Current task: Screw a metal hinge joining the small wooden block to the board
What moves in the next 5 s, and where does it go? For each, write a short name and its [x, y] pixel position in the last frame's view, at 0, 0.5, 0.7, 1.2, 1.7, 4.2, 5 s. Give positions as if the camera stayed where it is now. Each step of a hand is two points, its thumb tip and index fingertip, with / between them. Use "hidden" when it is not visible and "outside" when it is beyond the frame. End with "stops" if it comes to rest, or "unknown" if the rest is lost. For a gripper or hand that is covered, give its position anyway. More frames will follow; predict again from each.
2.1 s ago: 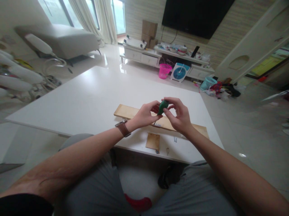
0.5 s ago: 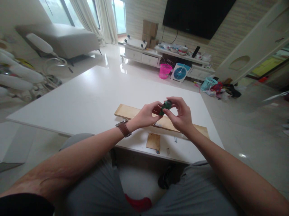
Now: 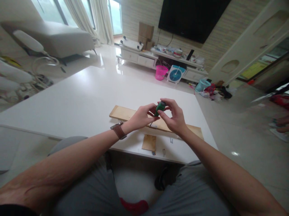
green-handled screwdriver: [159, 109] [160, 110] [169, 107] [182, 116] [183, 117] [171, 119] [171, 119]
left hand: [161, 118]/[159, 113] [158, 121]/[159, 114] [150, 122]/[155, 113] [148, 144]/[149, 141] [152, 132]/[150, 131] [159, 135]/[156, 134] [158, 135]/[156, 135]
right hand: [158, 112]/[160, 101] [158, 112]/[161, 102] [170, 107]/[179, 96] [182, 116]/[192, 107] [180, 117]/[186, 109] [176, 115]/[177, 109] [175, 116]/[176, 107]

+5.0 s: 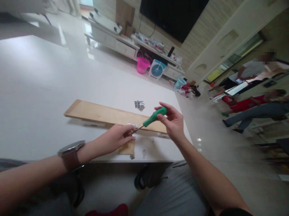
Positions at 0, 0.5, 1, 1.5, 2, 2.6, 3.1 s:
green-handled screwdriver: [151, 119] [157, 116] [156, 117] [153, 114] [155, 114] [152, 116] [146, 124]
left hand: [136, 138]/[134, 138] [134, 137]/[135, 132] [131, 137]/[133, 135] [132, 134]/[132, 133] [133, 133]/[132, 135] [132, 135]/[133, 136] [132, 140]/[136, 140]
right hand: [156, 115]/[158, 104] [163, 111]/[166, 102] [160, 112]/[168, 102] [156, 113]/[165, 103] [159, 112]/[168, 102] [153, 116]/[162, 104] [143, 132]/[151, 114]

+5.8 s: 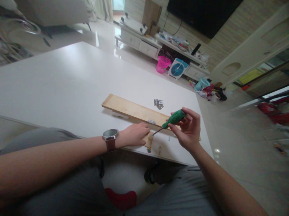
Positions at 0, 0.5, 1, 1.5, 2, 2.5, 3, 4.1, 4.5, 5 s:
green-handled screwdriver: [171, 121] [179, 118] [182, 117] [180, 117] [181, 117] [183, 117] [187, 116] stops
small wooden block: [148, 140] [147, 139] [146, 138] [146, 138] [148, 139] [149, 136] stops
left hand: [143, 140]/[145, 138] [142, 144]/[146, 135] [146, 130]/[146, 124] [143, 145]/[145, 132] [147, 137]/[147, 129] [148, 133]/[148, 126] [149, 134]/[147, 127] [148, 132]/[148, 127] [148, 132]/[148, 126] [150, 130]/[148, 125]
right hand: [167, 126]/[182, 110] [174, 123]/[191, 107] [175, 122]/[195, 106] [175, 122]/[192, 106] [175, 122]/[193, 107] [176, 121]/[196, 106] [178, 120]/[206, 106] stops

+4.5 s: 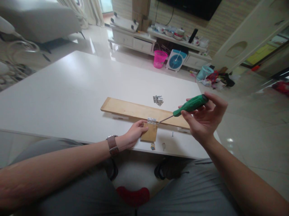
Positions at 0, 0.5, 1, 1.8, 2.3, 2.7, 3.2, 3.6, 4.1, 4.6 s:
green-handled screwdriver: [186, 108] [186, 108] [183, 108] [177, 110] [174, 110] [171, 107] [172, 107] [171, 106] [170, 107] [172, 109]
left hand: [150, 129]/[150, 124] [152, 127]/[150, 123] [151, 125]/[149, 124] stops
right hand: [177, 115]/[205, 95] [178, 115]/[204, 96] [175, 116]/[202, 97] [171, 118]/[193, 100] [167, 119]/[186, 100] [168, 115]/[179, 94] [172, 112]/[182, 96] [174, 110]/[180, 95] [171, 112]/[178, 98] [172, 113]/[181, 98]

